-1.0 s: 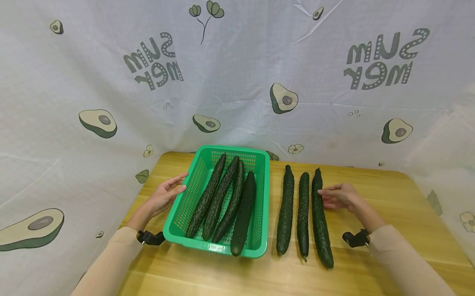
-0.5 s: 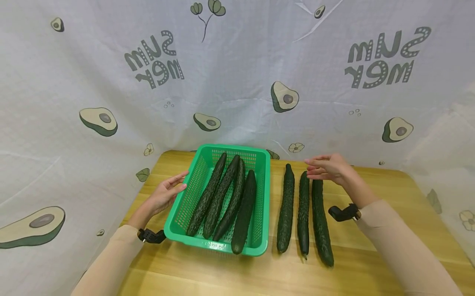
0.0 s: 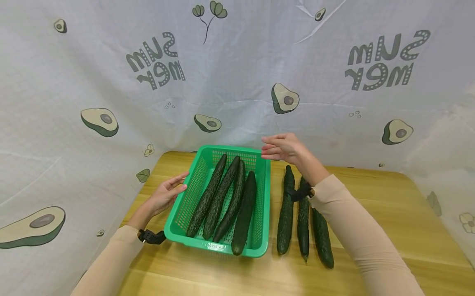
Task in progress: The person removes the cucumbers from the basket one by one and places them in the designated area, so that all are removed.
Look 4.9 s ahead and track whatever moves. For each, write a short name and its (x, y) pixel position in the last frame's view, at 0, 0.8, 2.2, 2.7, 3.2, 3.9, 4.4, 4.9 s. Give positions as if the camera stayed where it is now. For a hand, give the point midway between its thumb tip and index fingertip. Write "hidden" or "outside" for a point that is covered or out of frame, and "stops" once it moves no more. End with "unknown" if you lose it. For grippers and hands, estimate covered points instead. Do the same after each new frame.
thick bumpy cucumber: (220, 197) (220, 197) (220, 197) (220, 196) (220, 195) (219, 187) (219, 176) (230, 169)
right hand: (273, 139) (233, 162) (241, 175) (236, 180) (239, 179) (237, 170) (237, 157) (257, 146)

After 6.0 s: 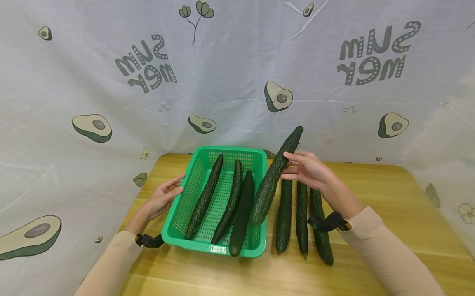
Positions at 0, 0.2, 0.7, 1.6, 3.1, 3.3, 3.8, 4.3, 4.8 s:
thick bumpy cucumber: (274, 175) (287, 180) (318, 192) (334, 210) (332, 214) stops
right hand: (294, 155) (310, 162) (340, 170) (350, 187) (342, 198) (343, 197) (340, 184) (307, 174) (277, 183)

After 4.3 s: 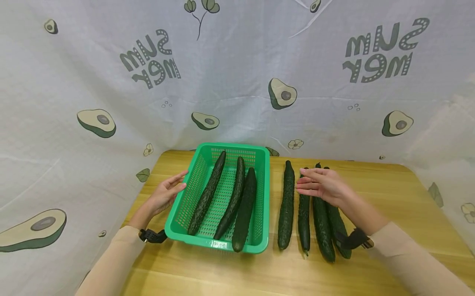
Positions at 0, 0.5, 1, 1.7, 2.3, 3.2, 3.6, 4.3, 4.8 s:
long dark cucumber: (246, 210) (246, 210) (246, 210) (245, 208) (242, 209) (240, 207) (238, 202) (252, 191) (273, 184)
right hand: (310, 172) (281, 180) (257, 193) (252, 205) (250, 207) (250, 204) (248, 197) (263, 188) (286, 181)

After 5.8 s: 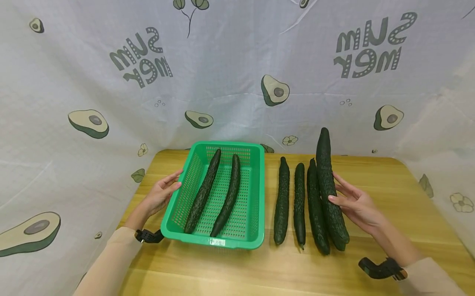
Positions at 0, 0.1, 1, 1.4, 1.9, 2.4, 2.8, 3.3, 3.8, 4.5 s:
long dark cucumber: (327, 187) (331, 189) (348, 205) (344, 206) (342, 206) (342, 207) (342, 208) (342, 207) (342, 208) (348, 212)
right hand: (342, 185) (348, 187) (363, 202) (359, 204) (356, 204) (356, 205) (358, 206) (356, 205) (356, 204) (363, 207)

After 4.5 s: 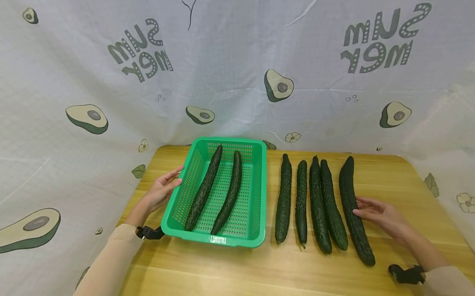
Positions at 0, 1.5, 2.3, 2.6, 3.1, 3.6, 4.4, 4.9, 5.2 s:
right hand: (367, 206) (286, 135) (246, 143) (245, 152) (247, 159) (246, 169) (245, 170) (246, 167) (244, 160)

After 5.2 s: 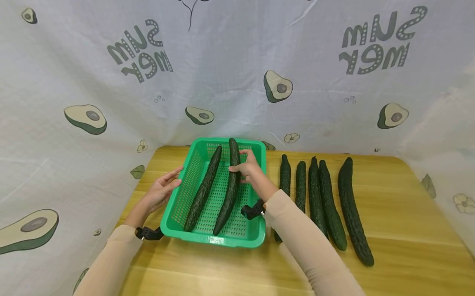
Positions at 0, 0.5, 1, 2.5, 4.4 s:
slim curved cucumber: (232, 187) (231, 176) (237, 170) (327, 181) hidden
right hand: (243, 160) (246, 147) (255, 144) (345, 158) unknown

